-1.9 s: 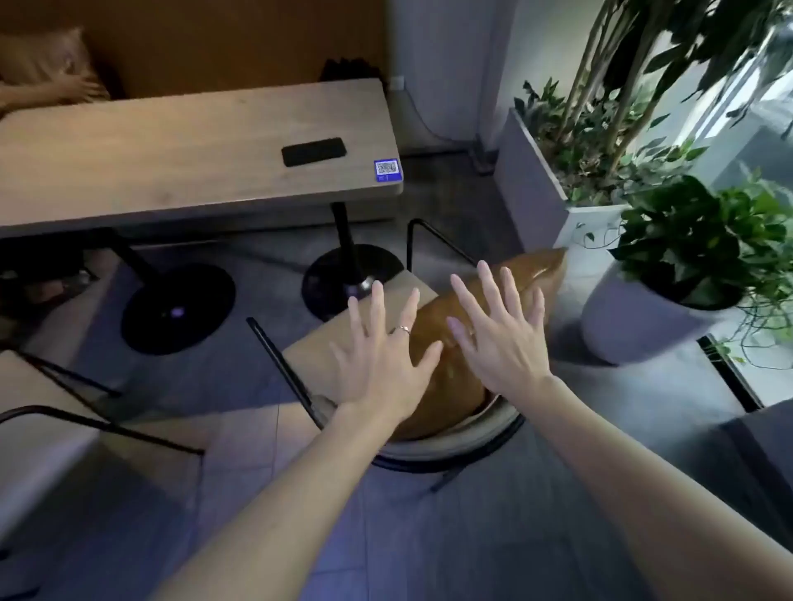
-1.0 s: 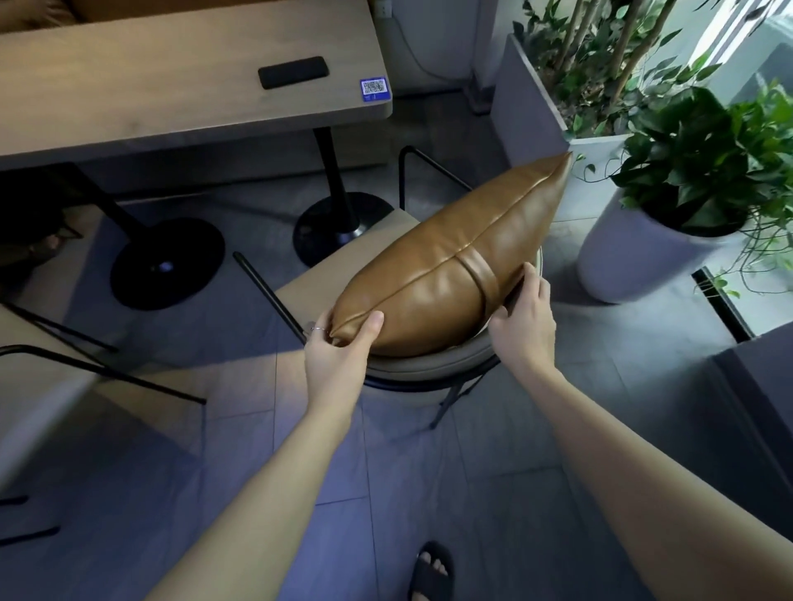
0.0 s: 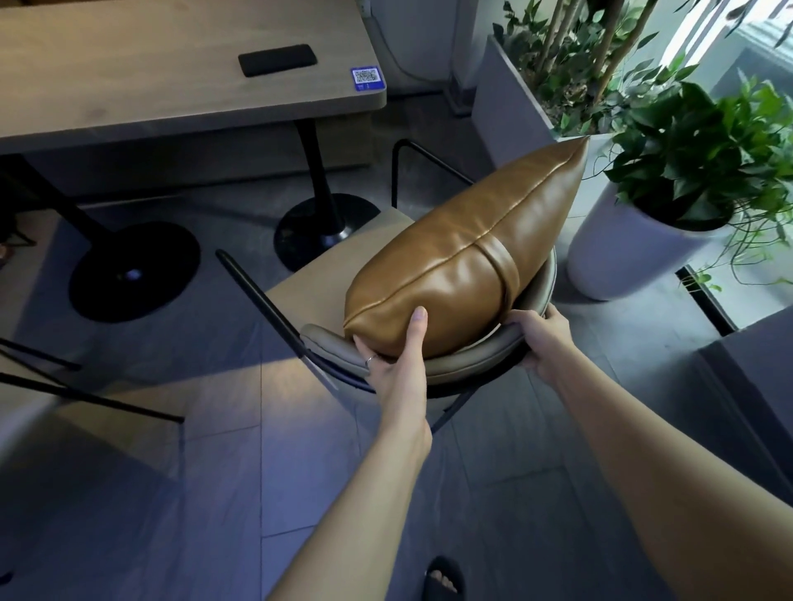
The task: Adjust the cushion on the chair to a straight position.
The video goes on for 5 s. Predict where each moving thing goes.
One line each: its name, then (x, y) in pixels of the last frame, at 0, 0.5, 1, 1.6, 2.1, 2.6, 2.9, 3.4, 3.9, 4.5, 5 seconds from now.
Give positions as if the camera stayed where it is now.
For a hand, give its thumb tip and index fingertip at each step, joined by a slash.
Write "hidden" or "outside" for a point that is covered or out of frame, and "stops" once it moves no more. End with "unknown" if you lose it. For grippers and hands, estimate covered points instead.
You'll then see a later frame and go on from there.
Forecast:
brown leather cushion: (461, 257) (391, 269) (375, 271) (327, 253) (278, 217) (274, 204) (275, 200) (257, 183) (259, 175) (268, 181) (255, 197)
beige chair with black metal frame: (396, 316) (356, 329) (344, 329) (315, 309) (282, 276) (274, 265) (284, 260) (280, 248) (304, 248) (314, 254) (311, 272)
left hand: (421, 308)/(362, 324) (323, 309)/(293, 310) (307, 311)/(286, 314) (244, 275)/(238, 279) (185, 225)/(190, 233) (248, 236)/(187, 248) (244, 219)/(199, 250) (227, 202)/(145, 217) (382, 174)/(351, 103) (390, 170)/(361, 129) (384, 181)/(355, 140)
right hand: (501, 323)/(514, 310) (434, 336)/(458, 324) (421, 339)/(435, 337) (377, 317)/(428, 315) (318, 287)/(379, 295) (354, 253)/(402, 259) (359, 249)/(385, 235) (345, 239)/(384, 231) (356, 231)/(405, 197) (364, 235)/(408, 205) (359, 250)/(403, 219)

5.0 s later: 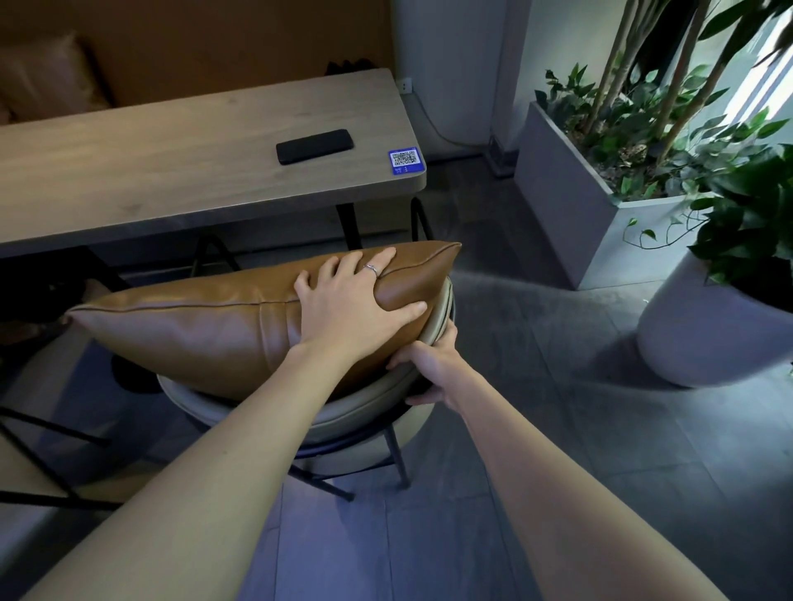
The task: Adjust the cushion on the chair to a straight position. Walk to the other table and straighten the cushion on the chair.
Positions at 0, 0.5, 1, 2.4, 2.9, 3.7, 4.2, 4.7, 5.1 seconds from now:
brown leather cushion: (263, 322) (261, 324) (259, 313) (257, 312) (279, 316) outside stops
beige chair with black metal frame: (332, 390) (327, 393) (325, 389) (324, 382) (332, 390) (308, 362) stops
left hand: (421, 294)/(387, 242) (416, 304)/(387, 250) (414, 293)/(389, 244) (409, 298)/(381, 242) (358, 321)/(342, 249) unknown
right hand: (390, 367)/(444, 319) (389, 368)/(442, 326) (386, 357)/(443, 321) (379, 356)/(441, 315) (395, 347)/(423, 326) unknown

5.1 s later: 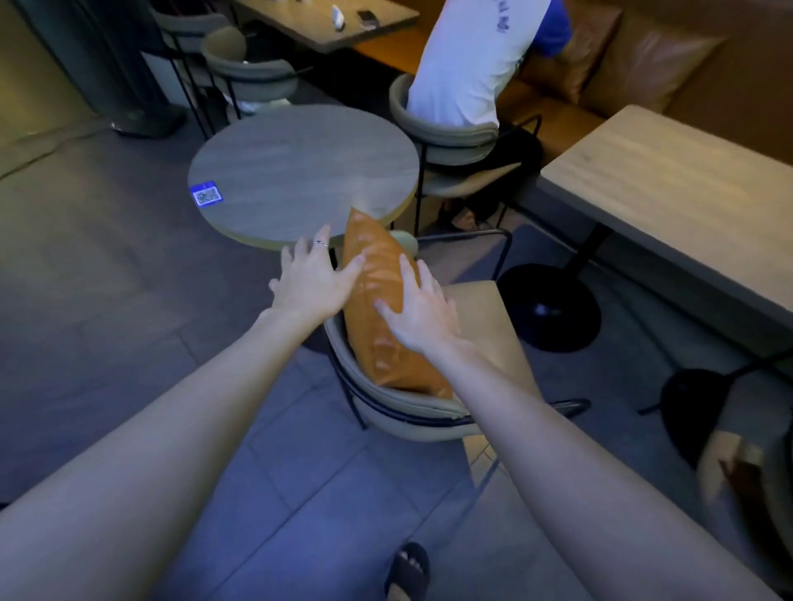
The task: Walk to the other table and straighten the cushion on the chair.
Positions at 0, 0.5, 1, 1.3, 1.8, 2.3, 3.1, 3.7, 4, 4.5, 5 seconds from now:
tan leather cushion: (384, 310) (385, 294) (383, 299) (381, 299) (387, 308) (413, 304) (506, 289) (524, 283) (524, 279) (535, 294) (552, 297)
beige chair with black metal frame: (440, 353) (450, 369) (459, 373) (456, 367) (456, 375) (467, 372) (508, 356) (521, 351) (527, 355) (538, 370) (552, 373)
left hand: (362, 253)/(323, 223) (383, 261)/(349, 248) (389, 258)/(349, 249) (388, 260)/(361, 255) (383, 256)/(358, 257) (404, 254)/(370, 257) (486, 246)/(459, 258) (499, 242)/(471, 254) (491, 224)/(469, 244) (496, 233)/(476, 256) (509, 238)/(489, 259)
right hand: (375, 296)/(405, 253) (351, 313)/(392, 278) (354, 312)/(391, 287) (361, 322)/(406, 316) (349, 343)/(393, 403) (387, 345)/(429, 392) (507, 338)/(542, 365) (516, 319)/(553, 362) (491, 306)/(498, 334) (503, 329)/(509, 351) (519, 331)/(522, 345)

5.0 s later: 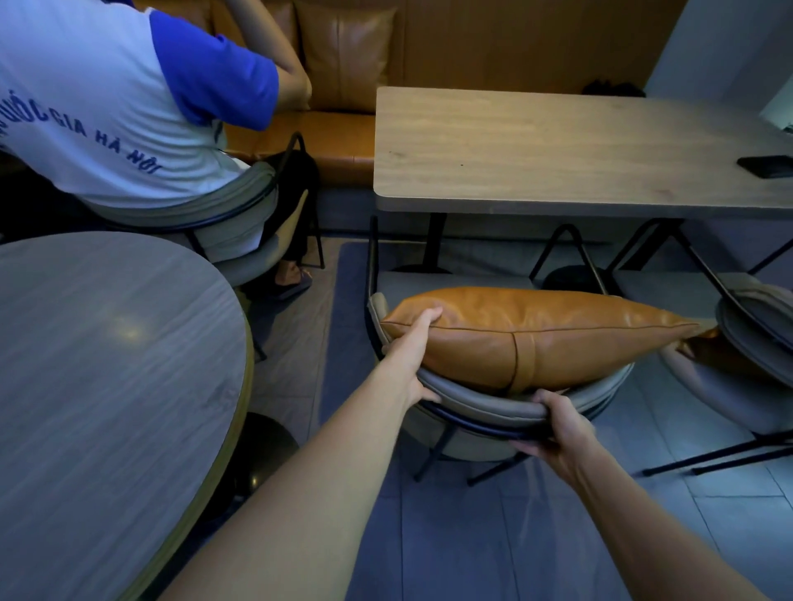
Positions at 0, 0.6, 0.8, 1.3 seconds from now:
left hand: (450, 307)/(418, 337) (450, 307)/(417, 336) (447, 310)/(412, 340) (435, 323)/(397, 353)
right hand: (525, 399)/(531, 408) (521, 399)/(533, 411) (524, 397)/(548, 410) (531, 396)/(543, 427)

